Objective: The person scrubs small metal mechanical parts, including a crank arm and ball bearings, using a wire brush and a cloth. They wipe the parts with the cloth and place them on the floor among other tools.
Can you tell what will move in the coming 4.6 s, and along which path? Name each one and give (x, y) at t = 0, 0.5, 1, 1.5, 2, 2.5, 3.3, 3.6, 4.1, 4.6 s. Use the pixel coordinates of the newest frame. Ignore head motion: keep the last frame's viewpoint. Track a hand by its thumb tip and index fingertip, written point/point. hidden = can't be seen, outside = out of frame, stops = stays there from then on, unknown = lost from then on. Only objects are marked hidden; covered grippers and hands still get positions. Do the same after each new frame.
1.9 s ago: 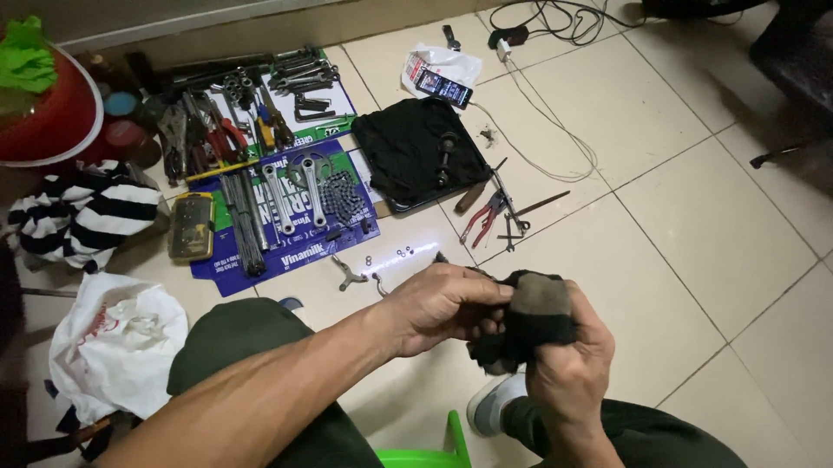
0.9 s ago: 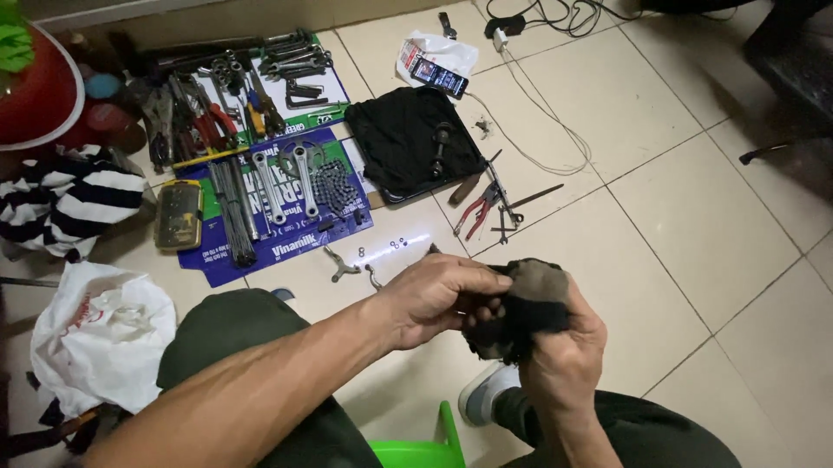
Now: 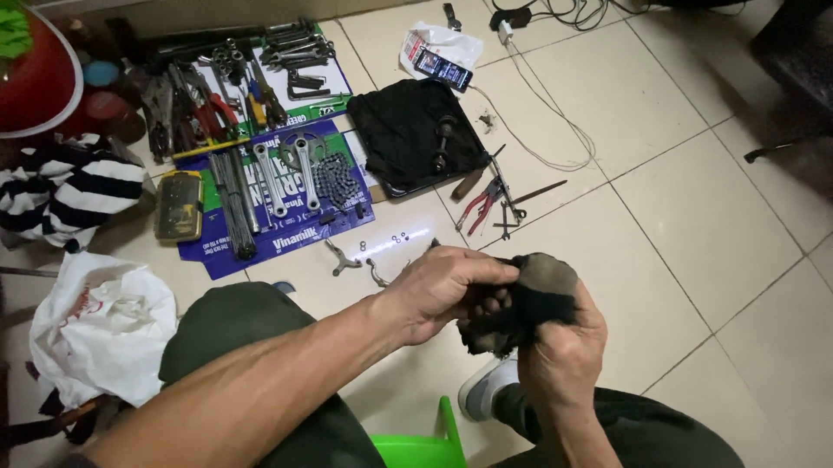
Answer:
right hand: (531, 308)/(532, 266) (537, 315)/(524, 265) (532, 312)/(525, 269) (524, 294)/(524, 267) (535, 296)/(528, 264) (536, 307)/(530, 273) (541, 308)/(532, 267) (536, 306)/(530, 266) (532, 315)/(531, 262) (537, 323)/(530, 270)

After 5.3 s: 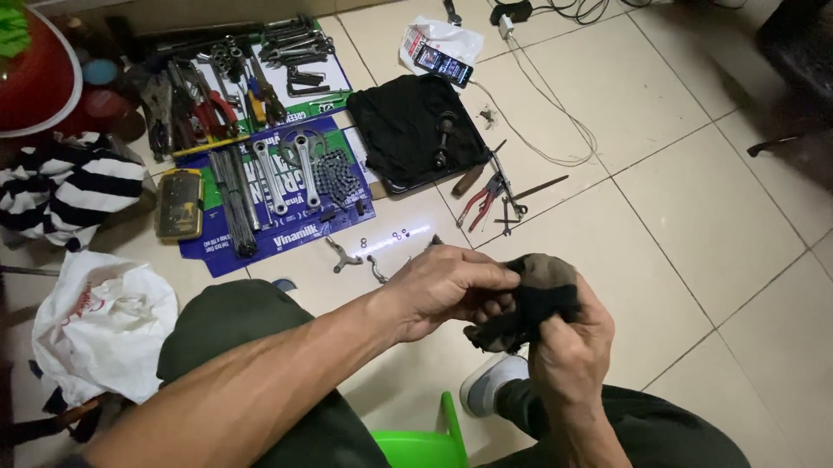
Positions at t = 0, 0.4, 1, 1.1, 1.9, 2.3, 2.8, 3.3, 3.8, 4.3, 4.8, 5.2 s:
black and brown cloth: (531, 300) (536, 300) (549, 307) (551, 303) (537, 308) (529, 318) (534, 317) (535, 319) (531, 334) (479, 332) stops
left hand: (508, 279)/(512, 292) (517, 282)/(518, 286) (530, 284)/(524, 302) (527, 279)/(517, 295) (523, 282)/(524, 263) (527, 296)/(534, 274) (535, 299)/(543, 281) (538, 303)/(547, 289) (477, 274)/(483, 263) (394, 315)/(398, 324) (379, 308)/(384, 313) (387, 299)/(387, 305)
right hand: (543, 318)/(526, 266) (539, 301)/(535, 269) (548, 326)/(540, 277) (548, 300)/(537, 272) (556, 310)/(551, 286) (550, 309)/(543, 286) (551, 306)/(541, 286) (557, 307)/(541, 290) (596, 361)/(571, 368) (422, 320)/(419, 297) (387, 310)/(380, 304) (396, 268)/(398, 261)

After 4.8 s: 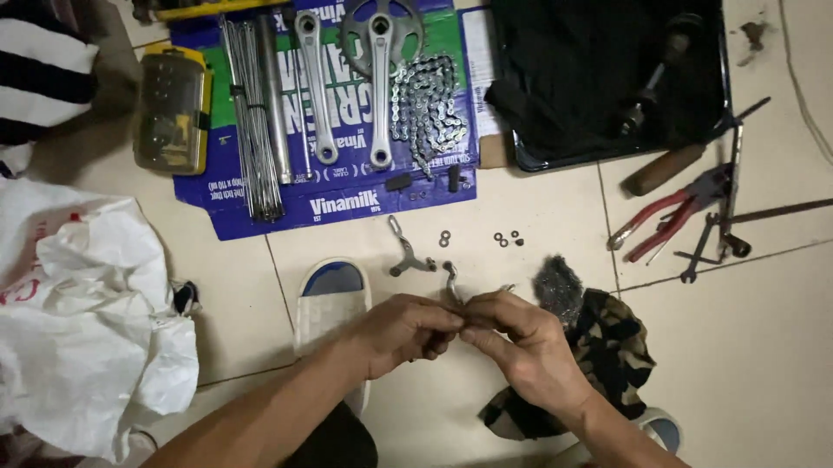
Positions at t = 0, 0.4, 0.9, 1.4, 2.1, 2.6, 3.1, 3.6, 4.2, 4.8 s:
pivot bolt with wire spring: (446, 339) (442, 328) (441, 297) (434, 303) (434, 331) (418, 344) stops
black brake pad: (454, 178) (454, 178) (454, 178) (454, 178) (454, 178) (410, 204) (370, 230) (359, 230) (359, 232) (391, 219)
small dark nut: hidden hidden (472, 178) (457, 179) (444, 199) (435, 213) stops
left hand: (453, 323)/(459, 330) (466, 308)/(462, 308) (441, 316)/(444, 312) (435, 318)/(434, 322) (430, 344)/(433, 344) (408, 285)/(419, 288) (388, 290)/(394, 287) (380, 278)/(378, 282) (381, 279)/(378, 281) (411, 255)/(403, 253)
right hand: (467, 337)/(457, 323) (486, 263)/(489, 251) (477, 186)/(480, 178) (463, 193)/(462, 172) (445, 221)/(438, 208) (427, 271)/(414, 259) (448, 263)/(447, 250) (435, 256)/(439, 251) (417, 242)/(417, 235) (450, 320)/(452, 309)

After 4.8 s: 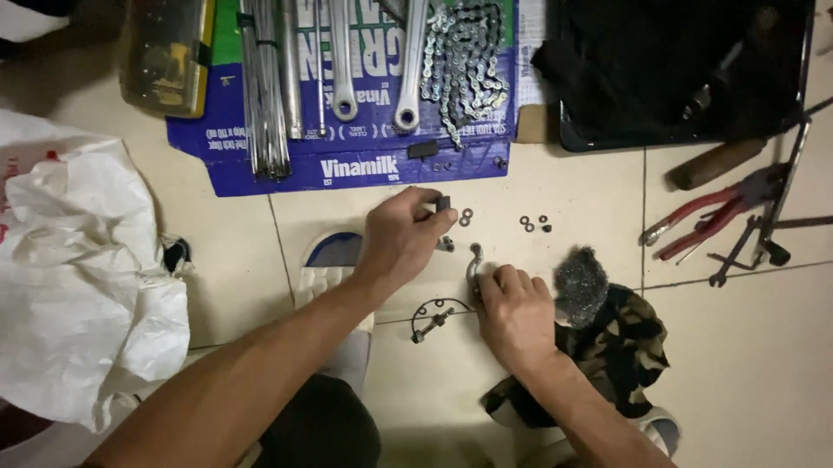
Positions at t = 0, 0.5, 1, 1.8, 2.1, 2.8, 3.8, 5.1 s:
black brake pad: (442, 205) (475, 213) (487, 232) (510, 253) (501, 247) (480, 261) (420, 219) (435, 222)
curved silver brake arm: (476, 286) (499, 294) (534, 301) (545, 278) (538, 268) (506, 278) (444, 247) (437, 235)
small dark nut: (500, 162) (500, 162) (500, 162) (500, 162) (500, 162) (500, 162) (500, 157) (470, 239)
left hand: (450, 214)/(438, 200) (464, 216)/(459, 203) (467, 238)/(479, 221) (486, 258)/(513, 230) (482, 256)/(510, 223) (468, 274)/(500, 248) (431, 245)/(453, 222) (451, 240)/(464, 207)
right hand: (476, 291)/(482, 282) (494, 290)/(498, 287) (557, 322)/(552, 312) (585, 272)/(558, 261) (570, 279)/(557, 267) (545, 284)/(529, 294) (501, 173)/(505, 154) (485, 249)/(473, 247)

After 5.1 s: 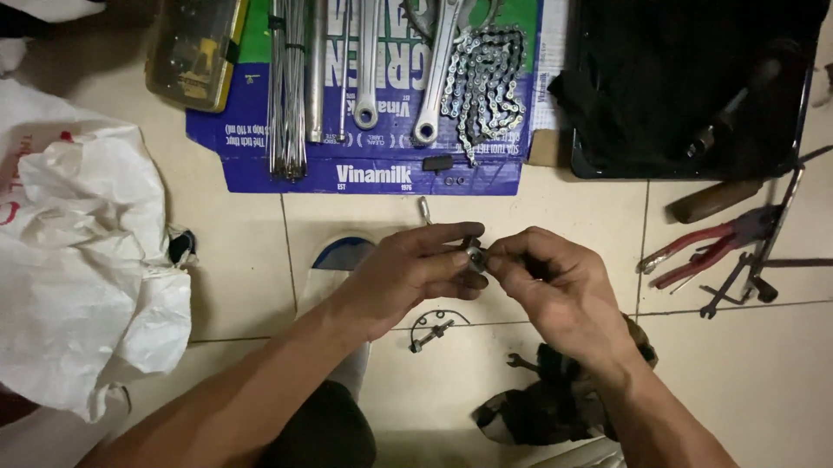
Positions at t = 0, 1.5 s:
curved silver brake arm: (479, 260) (497, 259)
small dark nut: (485, 259) (510, 261)
left hand: (462, 257)/(475, 225) (474, 264)/(493, 234)
right hand: (497, 269)/(485, 266) (522, 289)/(523, 273)

